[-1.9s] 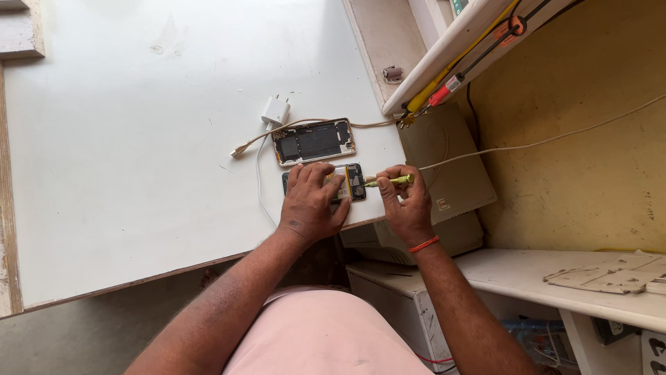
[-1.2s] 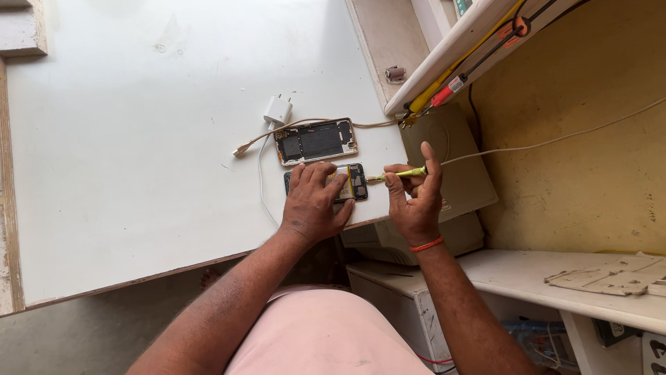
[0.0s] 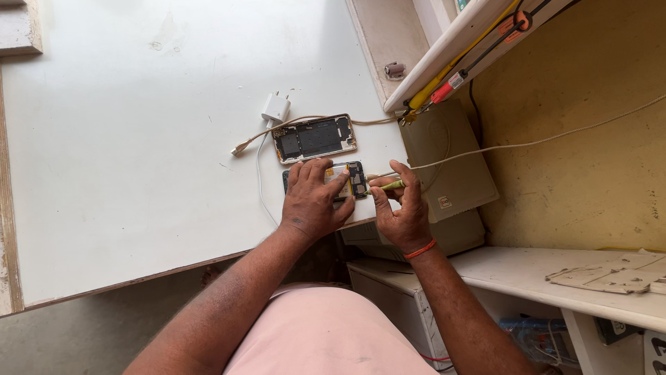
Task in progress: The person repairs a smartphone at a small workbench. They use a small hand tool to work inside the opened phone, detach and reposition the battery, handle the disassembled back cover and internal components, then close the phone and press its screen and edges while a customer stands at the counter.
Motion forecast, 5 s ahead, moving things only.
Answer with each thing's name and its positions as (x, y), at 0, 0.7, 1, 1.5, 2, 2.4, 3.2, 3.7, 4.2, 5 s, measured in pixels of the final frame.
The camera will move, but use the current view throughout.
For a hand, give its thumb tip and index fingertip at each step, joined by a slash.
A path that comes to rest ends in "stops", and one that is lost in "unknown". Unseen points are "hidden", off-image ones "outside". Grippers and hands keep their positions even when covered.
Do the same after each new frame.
yellow-green screwdriver: (390, 186) (389, 186) (389, 188) (384, 187) (381, 192) (372, 202) (344, 218) (323, 233) (312, 224) (291, 208)
opened smartphone body: (327, 181) (327, 180) (329, 183) (328, 179) (326, 185) (322, 194) (297, 213) (280, 223) (255, 235) (244, 222)
left hand: (349, 199)/(343, 173) (349, 198)/(344, 173) (351, 200)/(346, 175) (350, 198)/(345, 172) (345, 205)/(343, 176) (343, 213)/(340, 183) (315, 226)/(318, 201) (299, 235)/(302, 211) (276, 241)/(281, 224) (197, 248)/(193, 221)
right hand: (373, 190)/(392, 162) (372, 191)/(392, 163) (373, 192)/(391, 165) (368, 191)/(385, 165) (364, 194)/(372, 180) (357, 200)/(365, 191) (330, 223)/(342, 206) (310, 236)/(318, 221) (286, 244)/(292, 238) (286, 203)/(313, 174)

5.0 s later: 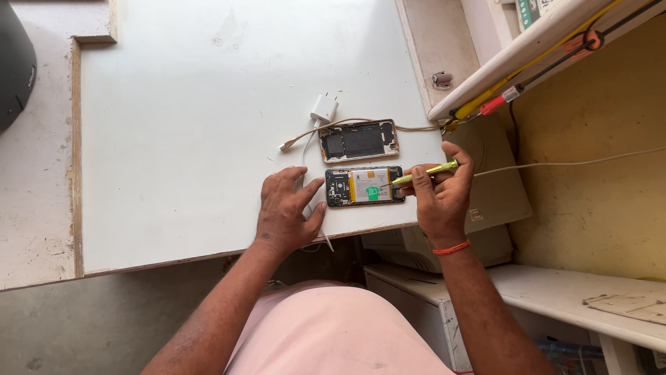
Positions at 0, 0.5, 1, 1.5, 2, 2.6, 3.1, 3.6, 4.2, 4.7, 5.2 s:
yellow-green screwdriver: (418, 174) (386, 158) (380, 148) (393, 160) (404, 167) (465, 135) (450, 163) (428, 172) (407, 156) (399, 157) (338, 131)
opened smartphone body: (365, 186) (357, 173) (359, 172) (366, 178) (376, 181) (419, 121) (406, 152) (391, 163) (372, 170) (369, 174) (360, 179)
phone back cover: (359, 141) (359, 141) (359, 134) (363, 137) (361, 140) (356, 141) (354, 117) (360, 29) (285, 144) (301, 190) (303, 189)
left hand: (321, 206)/(321, 182) (322, 190)/(323, 168) (336, 133)/(337, 118) (354, 129)/(353, 121) (350, 127)/(350, 120) (351, 128)/(350, 122) (338, 103)/(341, 98) (320, 13)/(324, 16) (272, 126)/(271, 133) (291, 167)/(291, 170) (294, 168)/(293, 168)
right hand: (416, 168)/(442, 145) (387, 167)/(379, 147) (377, 193)/(382, 147) (383, 180)/(393, 169) (394, 182)/(406, 168) (435, 135)/(458, 129) (423, 164)/(444, 158) (414, 168)/(428, 163) (392, 173)/(404, 167) (386, 174)/(397, 158) (331, 137)/(332, 131)

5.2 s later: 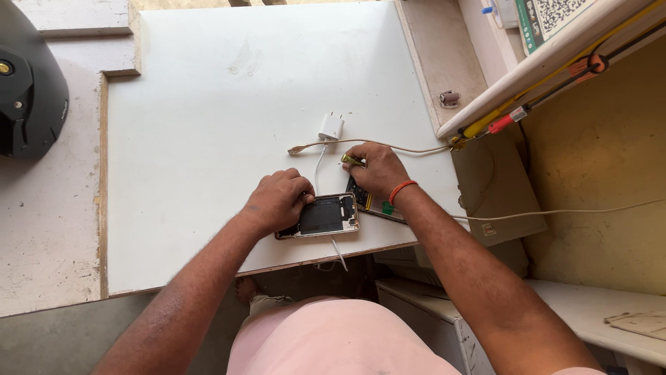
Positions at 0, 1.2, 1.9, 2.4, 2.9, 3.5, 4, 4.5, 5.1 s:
yellow-green screwdriver: (353, 160) (396, 196) (349, 186) (357, 186) (352, 185) (355, 185) (357, 180) (355, 181) (385, 162)
phone back cover: (317, 216) (334, 236) (309, 237) stops
left hand: (309, 198)/(308, 197) (333, 209)/(335, 203) (335, 192)/(335, 186) (340, 198)/(335, 190) (337, 190)/(337, 187) stops
right hand: (346, 166)/(346, 161) (391, 198)/(394, 194) (356, 190)/(349, 184) (358, 191)/(358, 186) (358, 191)/(352, 185) (356, 190)/(351, 186) (351, 187)/(353, 184) (350, 188)/(352, 183) (387, 149)/(379, 155)

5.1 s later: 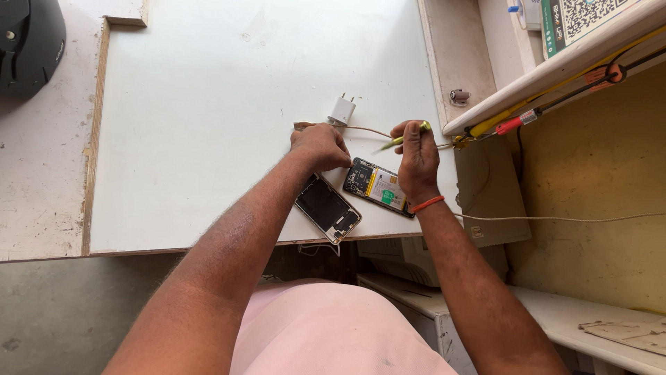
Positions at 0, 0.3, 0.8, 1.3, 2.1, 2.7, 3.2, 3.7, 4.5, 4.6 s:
yellow-green screwdriver: (403, 138) (385, 152) (378, 150) (379, 151) (375, 152) hidden hidden hidden (359, 140) (361, 140)
opened smartphone body: (381, 189) (381, 189) (381, 189) (381, 189) (381, 189) (361, 172) stops
right hand: (407, 124)/(396, 130) (386, 148)/(399, 134) (374, 150)/(383, 136) (375, 151)/(383, 138) (370, 151)/(377, 142) (362, 147)/(364, 142) (358, 146)/(356, 131) (355, 148)/(354, 135) (350, 143)/(361, 133) (352, 144)/(362, 129)

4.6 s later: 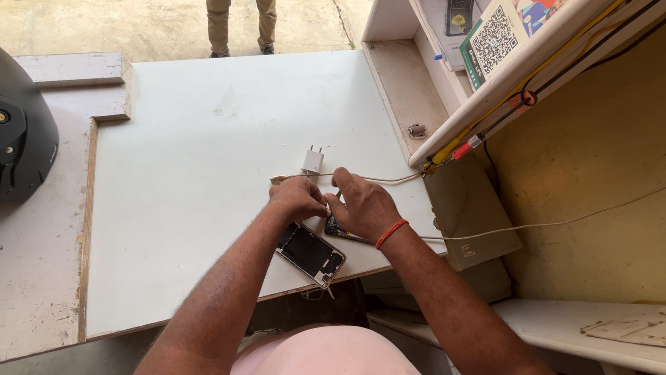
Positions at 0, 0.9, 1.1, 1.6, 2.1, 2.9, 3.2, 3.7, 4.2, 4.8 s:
yellow-green screwdriver: (338, 194) (344, 193) hidden hidden hidden (371, 199) (372, 191) (366, 195) (363, 187) (423, 200)
opened smartphone body: (341, 226) (353, 227) (353, 227) (350, 227) (349, 228) (356, 224) (358, 225) (362, 219) stops
left hand: (327, 217)/(320, 210) (329, 218)/(320, 210) (328, 218)/(320, 211) (328, 218)/(320, 211) (329, 219)/(319, 211) (326, 231)/(319, 211) (328, 230)/(320, 210) (339, 207)/(320, 206) stops
right hand: (331, 198)/(337, 184) (332, 195)/(340, 185) (332, 197)/(339, 189) (335, 199)/(339, 190) (334, 199)/(339, 193) (367, 194)/(381, 168) (365, 187)/(382, 165) (353, 205)/(364, 205) (350, 202)/(363, 203) (408, 209)/(411, 208)

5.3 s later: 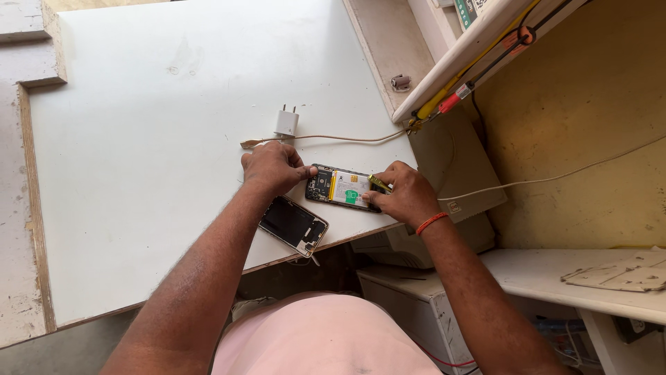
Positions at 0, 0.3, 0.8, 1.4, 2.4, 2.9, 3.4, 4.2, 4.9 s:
yellow-green screwdriver: (380, 184) (372, 188) (355, 184) (394, 180) (394, 199) (395, 215) (403, 205) (367, 222) (353, 222)
opened smartphone body: (344, 187) (347, 188) (344, 188) (347, 190) (354, 190) (354, 191) (359, 195) (365, 195) (365, 194)
silver phone battery with yellow edges: (350, 189) (350, 189) (350, 189) (350, 189) (350, 189) (350, 189) (354, 187) (337, 175) (333, 174)
left hand: (319, 174)/(298, 176) (320, 174)/(301, 176) (320, 175)/(300, 177) (334, 198)/(316, 174) (347, 213)/(348, 177) (344, 214)/(348, 174) (344, 213)/(360, 170) stops
right hand: (365, 197)/(374, 179) (362, 202)/(368, 186) (348, 203)/(354, 185) (383, 188)/(382, 180) (384, 209)/(376, 204) (385, 213)/(374, 209) (390, 204)/(380, 201) (371, 230)/(362, 209) (365, 224)/(348, 203)

